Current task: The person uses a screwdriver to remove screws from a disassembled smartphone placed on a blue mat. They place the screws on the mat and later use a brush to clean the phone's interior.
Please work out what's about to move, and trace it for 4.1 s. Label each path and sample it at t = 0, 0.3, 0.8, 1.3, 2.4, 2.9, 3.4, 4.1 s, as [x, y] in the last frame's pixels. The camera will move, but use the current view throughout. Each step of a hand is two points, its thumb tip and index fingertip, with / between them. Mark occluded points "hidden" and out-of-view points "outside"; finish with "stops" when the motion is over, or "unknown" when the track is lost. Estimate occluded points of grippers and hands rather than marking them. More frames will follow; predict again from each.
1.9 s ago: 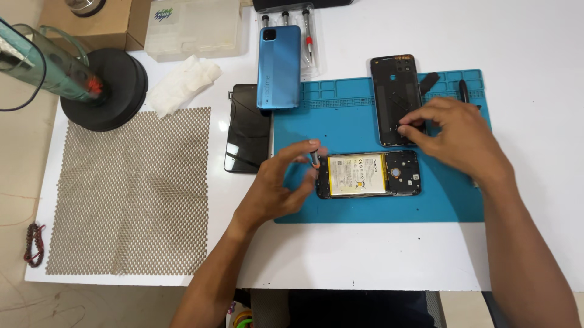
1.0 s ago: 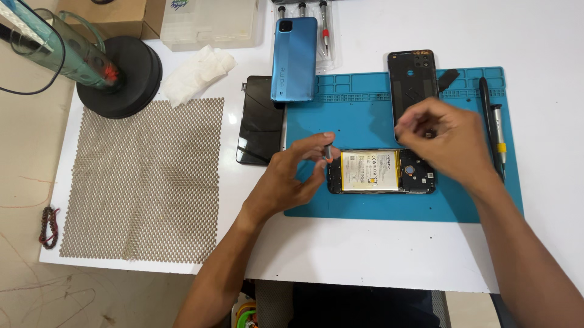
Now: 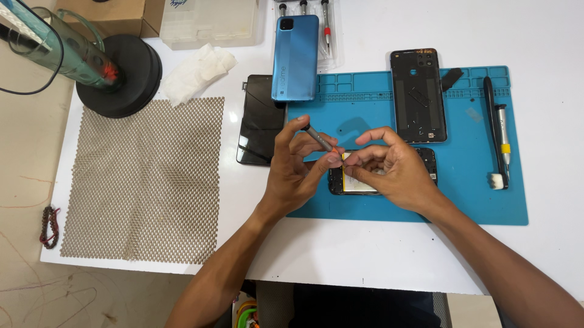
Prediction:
gray precision screwdriver with orange band: [320, 140] [326, 145] [329, 152] [332, 164] [337, 163] [334, 163] [316, 146] [319, 150]
left hand: [334, 160]/[307, 116] [334, 164]/[315, 118] [330, 171]/[332, 130] [335, 185]/[337, 148] [332, 177]/[344, 143] [334, 186]/[338, 149] [329, 166]/[299, 121] [334, 171]/[305, 130]
right hand: [351, 172]/[356, 146] [348, 170]/[356, 147] [347, 179]/[346, 158] [349, 176]/[349, 153] [414, 123]/[422, 121] [357, 181]/[356, 171] [352, 177]/[351, 160] [352, 175]/[355, 161]

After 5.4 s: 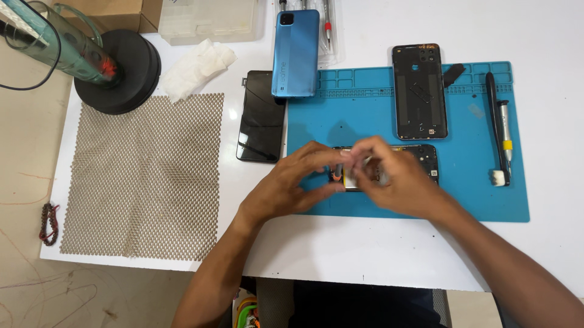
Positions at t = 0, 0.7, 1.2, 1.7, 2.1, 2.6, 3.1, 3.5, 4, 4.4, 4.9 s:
gray precision screwdriver with orange band: [338, 170] [338, 172] [339, 168] [316, 142] [322, 144] [333, 129] [337, 125] [344, 129] [342, 131] stops
left hand: [338, 192]/[345, 158] [335, 186]/[348, 155] [342, 194]/[347, 156] [329, 162]/[303, 115] [332, 163]/[310, 119] [338, 145]/[331, 109] [340, 141]/[339, 104] [344, 145]/[348, 109] [341, 148]/[344, 113] [343, 149]/[343, 112] [351, 153]/[341, 110]
right hand: [354, 177]/[353, 156] [409, 129]/[413, 125] [377, 152]/[380, 147] [346, 177]/[346, 157] [347, 176]/[349, 150] [352, 155]/[356, 134] [355, 152]/[359, 133] [363, 144]/[368, 121] [425, 126]/[428, 119] [415, 130]/[423, 126] [385, 137]/[390, 132]

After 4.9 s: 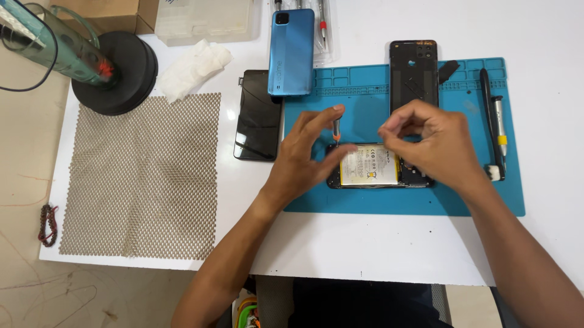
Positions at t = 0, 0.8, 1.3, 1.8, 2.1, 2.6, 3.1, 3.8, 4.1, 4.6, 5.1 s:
gray precision screwdriver with orange band: [336, 129] [317, 128] [319, 130] [336, 159] [338, 167] [340, 172] [341, 173] [343, 176] [345, 172] [315, 136] [312, 132]
left hand: [349, 152]/[338, 110] [334, 147]/[301, 104] [333, 150]/[304, 106] [340, 183]/[339, 139] [341, 186]/[345, 149] [334, 186]/[347, 162] [343, 186]/[347, 160] [343, 192]/[352, 163] [344, 189]/[352, 155] [328, 157]/[304, 108] [325, 152]/[301, 105]
right hand: [382, 136]/[387, 131] [354, 158]/[358, 138] [355, 157]/[360, 138] [356, 186]/[344, 157] [357, 186]/[343, 153] [349, 189]/[343, 151] [338, 196]/[337, 141] [420, 131]/[426, 125] [418, 130]/[423, 127] [412, 123]/[414, 117] [359, 173]/[354, 161]

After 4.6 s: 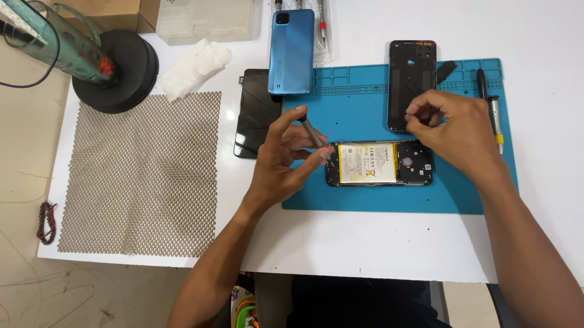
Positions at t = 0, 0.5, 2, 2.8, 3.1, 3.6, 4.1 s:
gray precision screwdriver with orange band: [313, 134] [311, 130] [326, 142] [331, 152] [331, 153] [328, 152] [333, 156]
left hand: [326, 155]/[303, 106] [323, 150]/[299, 103] [333, 160]/[321, 118] [334, 172]/[337, 133] [332, 172]/[336, 135] [329, 171]/[334, 133] [332, 177]/[339, 143]
right hand: [409, 122]/[411, 116] [356, 171]/[352, 159] [345, 174]/[347, 148] [348, 177]/[343, 151] stops

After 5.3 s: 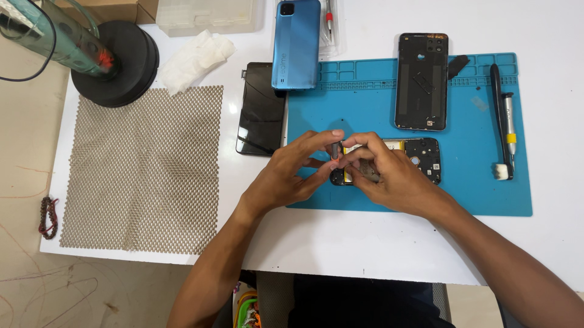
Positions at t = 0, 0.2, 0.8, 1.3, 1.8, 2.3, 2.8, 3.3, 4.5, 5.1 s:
left hand: [333, 169]/[340, 132] [333, 169]/[340, 132] [336, 172]/[347, 139] [338, 172]/[349, 144] [337, 173]/[349, 145] [338, 174]/[349, 147] [337, 174]/[348, 147] [337, 173]/[349, 145] [336, 173]/[342, 142] [338, 172]/[341, 137]
right hand: [349, 175]/[348, 145] [349, 174]/[348, 144] [350, 175]/[348, 143] [349, 176]/[349, 144] [349, 175]/[350, 145] [348, 176]/[349, 144] [349, 175]/[350, 144] [348, 175]/[349, 144] [356, 161]/[359, 157] [356, 165]/[357, 150]

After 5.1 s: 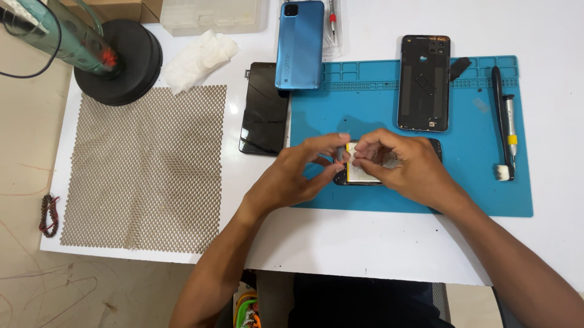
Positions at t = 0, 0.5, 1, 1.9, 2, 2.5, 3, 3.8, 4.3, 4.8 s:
gray precision screwdriver with orange band: [339, 154] [319, 126] [322, 128] [323, 129] [330, 134] [339, 143] [344, 148] [349, 155] stops
left hand: [341, 172]/[344, 138] [334, 147]/[302, 99] [336, 151]/[307, 103] [335, 153]/[308, 103] [341, 155]/[317, 107] [345, 164]/[344, 122] [344, 167]/[348, 128] [357, 167]/[360, 139] [356, 181]/[355, 142] [353, 177]/[361, 140]
right hand: [358, 166]/[360, 151] [352, 166]/[360, 143] [354, 164]/[362, 139] [353, 163]/[361, 139] [350, 165]/[359, 142] [356, 171]/[356, 142] [359, 173]/[356, 142] [345, 171]/[353, 125] [401, 157]/[412, 112] [427, 197]/[455, 132]

